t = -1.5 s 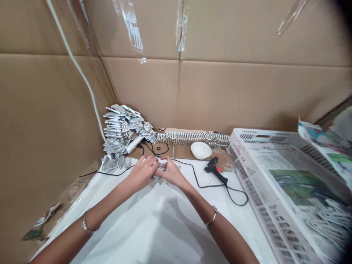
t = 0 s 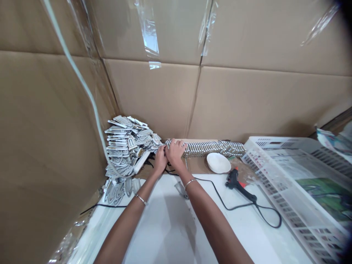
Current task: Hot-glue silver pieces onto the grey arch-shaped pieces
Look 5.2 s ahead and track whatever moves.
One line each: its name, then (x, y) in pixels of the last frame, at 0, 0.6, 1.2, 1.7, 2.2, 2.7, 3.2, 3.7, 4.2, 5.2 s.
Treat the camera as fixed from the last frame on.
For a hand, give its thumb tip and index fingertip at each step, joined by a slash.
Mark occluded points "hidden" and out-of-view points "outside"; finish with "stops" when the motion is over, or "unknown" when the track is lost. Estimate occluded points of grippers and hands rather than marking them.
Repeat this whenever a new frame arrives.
left hand: (167, 151)/(169, 146) (167, 152)/(168, 146) (168, 152)/(169, 146) (168, 151)/(169, 147) (167, 153)/(168, 147) (167, 154)/(168, 149) (166, 154)/(166, 148) (160, 170)/(160, 163) (186, 200)/(185, 192) (180, 194)/(186, 189)
right hand: (169, 145)/(173, 143) (172, 140)/(173, 144) (176, 139)/(176, 144) (174, 140)/(177, 144) (176, 146)/(174, 147) (175, 150)/(174, 148) (191, 139)/(189, 134) (240, 189)/(223, 185) (216, 200)/(206, 196) (211, 206)/(200, 187)

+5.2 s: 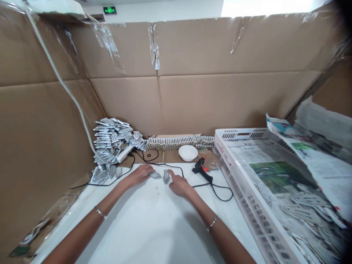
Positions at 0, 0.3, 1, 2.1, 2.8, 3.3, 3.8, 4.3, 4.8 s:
grey arch-shaped piece: (156, 175) (155, 174) (146, 138) (147, 141) (147, 141) hidden hidden hidden hidden
left hand: (149, 176)/(156, 173) (149, 176)/(152, 172) (136, 142)/(135, 140) (143, 148)/(145, 149) (143, 148)/(144, 148) (145, 147)/(145, 146) (138, 139)/(139, 140) (132, 184)/(135, 186) (160, 197)/(164, 186)
right hand: (173, 184)/(168, 171) (171, 180)/(168, 167) (147, 137)/(147, 135) (143, 138)/(145, 136) (145, 138)/(146, 137) (155, 131)/(153, 130) (173, 175)/(164, 170) (172, 178)/(164, 173) (176, 151)/(173, 144)

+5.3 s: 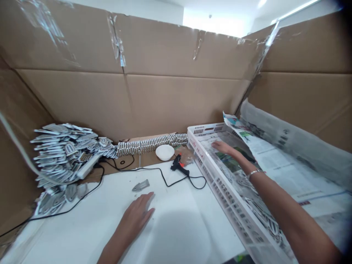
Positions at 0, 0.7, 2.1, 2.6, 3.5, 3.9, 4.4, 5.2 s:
grey arch-shaped piece: (141, 186) (143, 184) (140, 166) stops
left hand: (151, 208)/(154, 194) (141, 188)/(146, 179) (137, 170)/(143, 159) stops

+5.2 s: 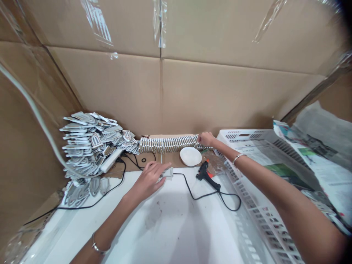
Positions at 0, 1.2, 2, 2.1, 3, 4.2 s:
grey arch-shaped piece: (167, 172) (166, 173) (170, 171) (177, 166) hidden hidden
grey arch piece with silver trim: hidden hidden hidden hidden (212, 131) (115, 120)
left hand: (163, 176)/(171, 165) (162, 176)/(170, 165) (167, 174)/(174, 162) (175, 170)/(180, 158) (187, 148)/(187, 130) (159, 136)/(163, 131)
right hand: (201, 142)/(199, 143) (196, 144)/(196, 142) (207, 128)/(205, 129) (206, 133)/(203, 136) (215, 131)/(216, 132) (121, 121)/(119, 122)

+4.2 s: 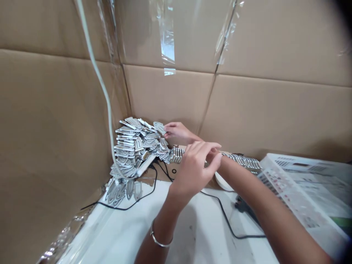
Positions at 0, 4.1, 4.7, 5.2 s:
left hand: (220, 155)/(224, 150) (237, 176)/(226, 169) (239, 178)/(229, 173) (241, 181)/(232, 175)

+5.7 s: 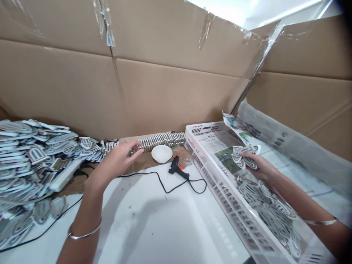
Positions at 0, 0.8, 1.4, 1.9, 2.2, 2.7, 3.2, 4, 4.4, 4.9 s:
bunch of grey arch-shaped pieces: (244, 156) (125, 198) (142, 204) stops
bunch of grey arch-shaped pieces: hidden hidden hidden (247, 187) (247, 188) (243, 187) (252, 167) (149, 221) stops
left hand: (143, 150)/(143, 147) (129, 146)/(131, 144) (135, 149)/(137, 146) (145, 153)/(144, 151) (146, 153)/(145, 151) (147, 154)/(146, 151) (141, 152)/(141, 150) (140, 152)/(140, 149) (149, 156)/(148, 153) (146, 153)/(145, 151)
right hand: (240, 153)/(239, 156) (131, 200)/(121, 195) (201, 155)/(195, 149) (254, 184)/(250, 182) (246, 188)/(243, 179) (241, 194)/(230, 180) (247, 165)/(240, 156) (179, 175)/(173, 159) (222, 166)/(217, 165) (222, 177)/(216, 168)

